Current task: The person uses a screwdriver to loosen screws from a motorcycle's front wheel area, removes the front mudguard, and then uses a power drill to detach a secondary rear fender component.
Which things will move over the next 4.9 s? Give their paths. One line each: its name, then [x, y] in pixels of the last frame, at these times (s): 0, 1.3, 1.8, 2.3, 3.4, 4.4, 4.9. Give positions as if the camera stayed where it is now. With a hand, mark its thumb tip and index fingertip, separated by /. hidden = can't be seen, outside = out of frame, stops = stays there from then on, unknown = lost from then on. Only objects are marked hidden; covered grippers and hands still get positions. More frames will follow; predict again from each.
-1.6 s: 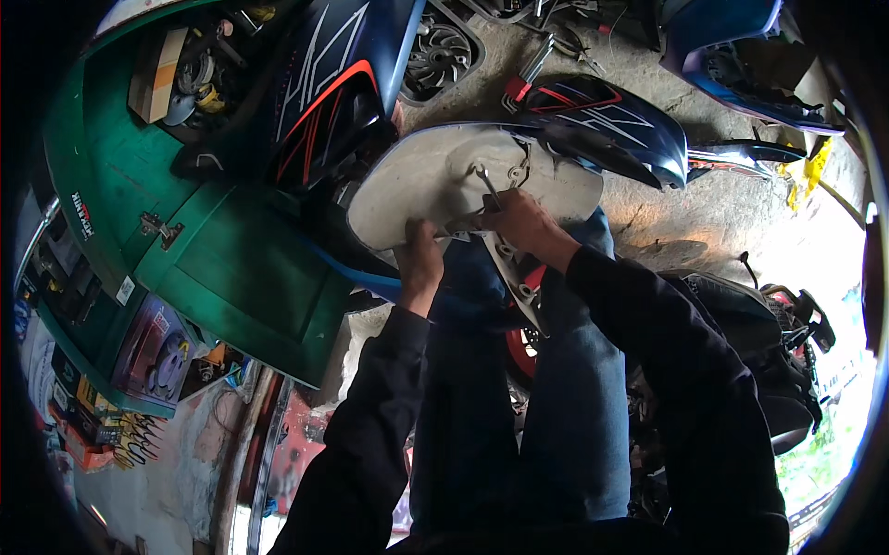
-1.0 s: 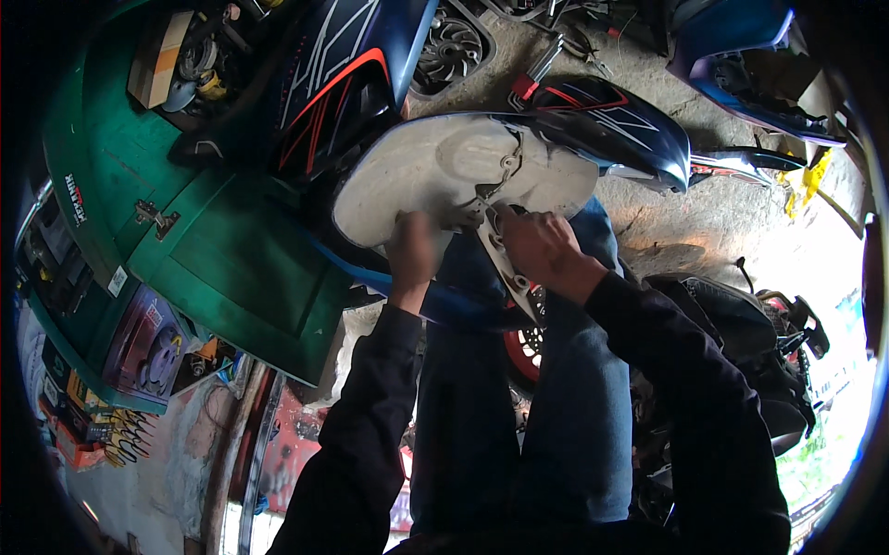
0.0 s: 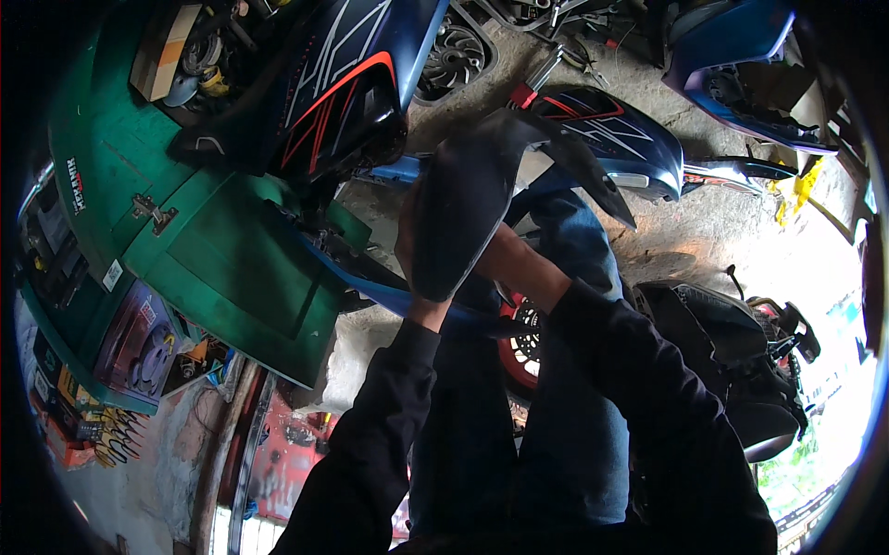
dark blue-black motorcycle front mudguard: [486, 187] [450, 169] [445, 170] [445, 170] [259, 506] [284, 483] [288, 483]
small silver open-end wrench: hidden [477, 181] [474, 200] [478, 191] [266, 508] [302, 478] [303, 478]
left hand: [465, 231]/[419, 191] [398, 201]/[398, 193] [373, 201]/[393, 190] [394, 219]/[395, 205] [294, 517]/[285, 503] [303, 498]/[298, 483] [309, 497]/[304, 484]
right hand: [446, 242]/[442, 235] [463, 201]/[479, 202] [455, 220]/[464, 206] [465, 223]/[462, 209] [307, 521]/[302, 510] [311, 486]/[306, 474] [314, 487]/[308, 472]

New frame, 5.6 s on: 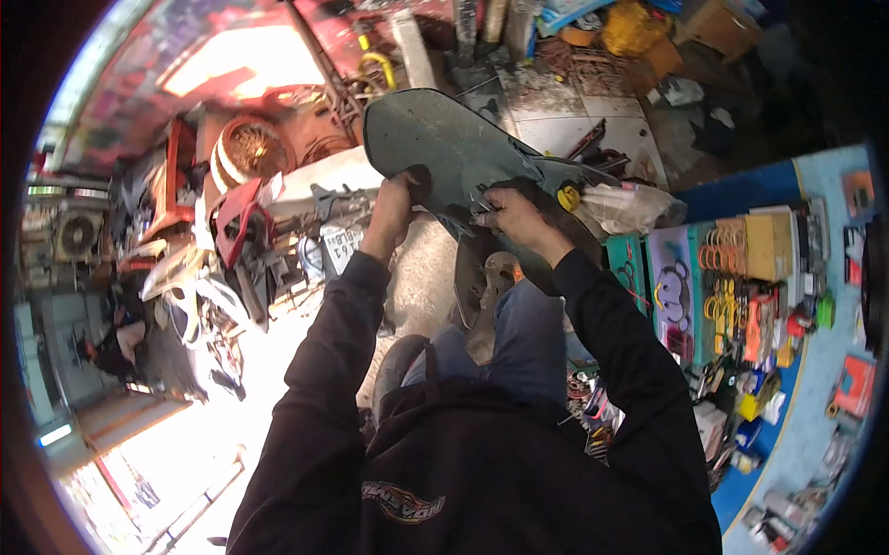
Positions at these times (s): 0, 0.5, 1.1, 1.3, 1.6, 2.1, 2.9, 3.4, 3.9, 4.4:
dark blue-black motorcycle front mudguard: [475, 173] [426, 267] [431, 314] [423, 318] [409, 305] [401, 286] [413, 283] stops
small silver open-end wrench: [486, 196] [461, 242] [470, 289] [455, 282] [429, 273] [420, 262] [425, 263] [419, 260] hidden hidden
left hand: [411, 176]/[424, 174] [395, 299]/[406, 293] [417, 334]/[421, 333] [409, 342]/[415, 337] [405, 330]/[410, 326] [390, 304]/[394, 300] [397, 297]/[398, 295] [398, 293]/[391, 290] [397, 291]/[393, 297] [384, 285]/[382, 288]
right hand: [476, 224]/[476, 214] [466, 257]/[464, 243] [473, 299]/[471, 289] [459, 294]/[456, 282] [434, 278]/[431, 270] [423, 260]/[419, 255] [427, 267]/[424, 262] [422, 259]/[419, 257] [421, 264]/[417, 262] [412, 266]/[411, 259]

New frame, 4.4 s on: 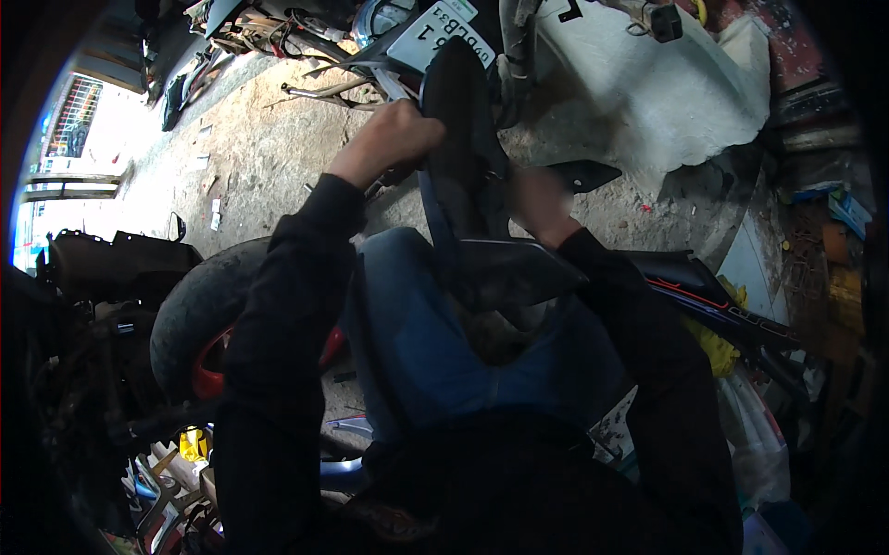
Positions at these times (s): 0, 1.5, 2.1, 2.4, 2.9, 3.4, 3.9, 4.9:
dark blue-black motorcycle front mudguard: [472, 201] [448, 223] [447, 230] [447, 235] [456, 243] [466, 220] [455, 176] [446, 181]
small silver open-end wrench: hidden [485, 188] hidden hidden hidden hidden hidden [504, 116]
left hand: [440, 140]/[429, 142] [430, 46]/[452, 39] [438, 58]/[457, 39] [424, 66]/[451, 44] [498, 72]/[516, 47] outside outside outside
right hand: [504, 185]/[513, 176] [484, 205]/[493, 172] [479, 203]/[495, 184] [482, 213]/[489, 208] [477, 189]/[463, 181] [502, 144]/[503, 139] [505, 86]/[492, 77] [502, 126]/[510, 127]

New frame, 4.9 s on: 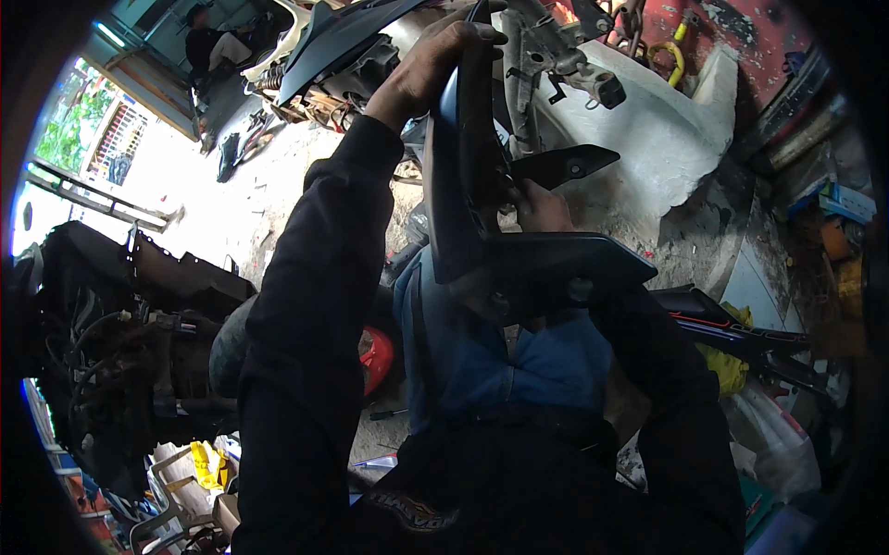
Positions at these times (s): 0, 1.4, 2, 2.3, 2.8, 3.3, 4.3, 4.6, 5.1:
dark blue-black motorcycle front mudguard: [472, 222] [653, 253] [669, 281] [685, 288] [670, 285] [684, 287] [689, 291] [694, 297] [696, 300]
small silver open-end wrench: [513, 183] [662, 227] [671, 238] [675, 244] [681, 253] [689, 266] [698, 273] stops
left hand: [474, 28]/[498, 23] [778, 123]/[776, 138] [795, 179]/[787, 185] [804, 212]/[810, 222] [791, 199]/[800, 202] [808, 226]/[807, 219] [817, 246]/[815, 214] [819, 263]/[818, 219] [816, 264]/[816, 234]
right hand: [511, 191]/[518, 191] [658, 223]/[650, 232] [714, 256]/[713, 245] [706, 278]/[709, 266] [682, 256]/[671, 265] [693, 266]/[687, 279] [702, 270]/[694, 283] [715, 245]/[716, 232] [723, 267]/[723, 246]

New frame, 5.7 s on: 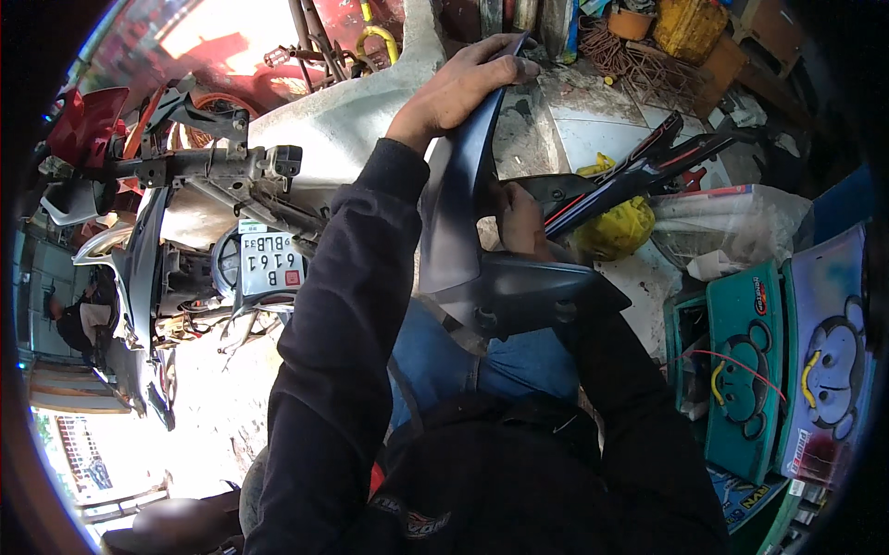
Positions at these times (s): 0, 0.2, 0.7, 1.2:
left hand: [522, 70]/[516, 40] [522, 71]/[513, 37] [534, 76]/[523, 47] [531, 71]/[531, 54]
right hand: [497, 192]/[498, 193] [490, 187]/[495, 199] [495, 202]/[498, 214] [484, 200]/[482, 213]

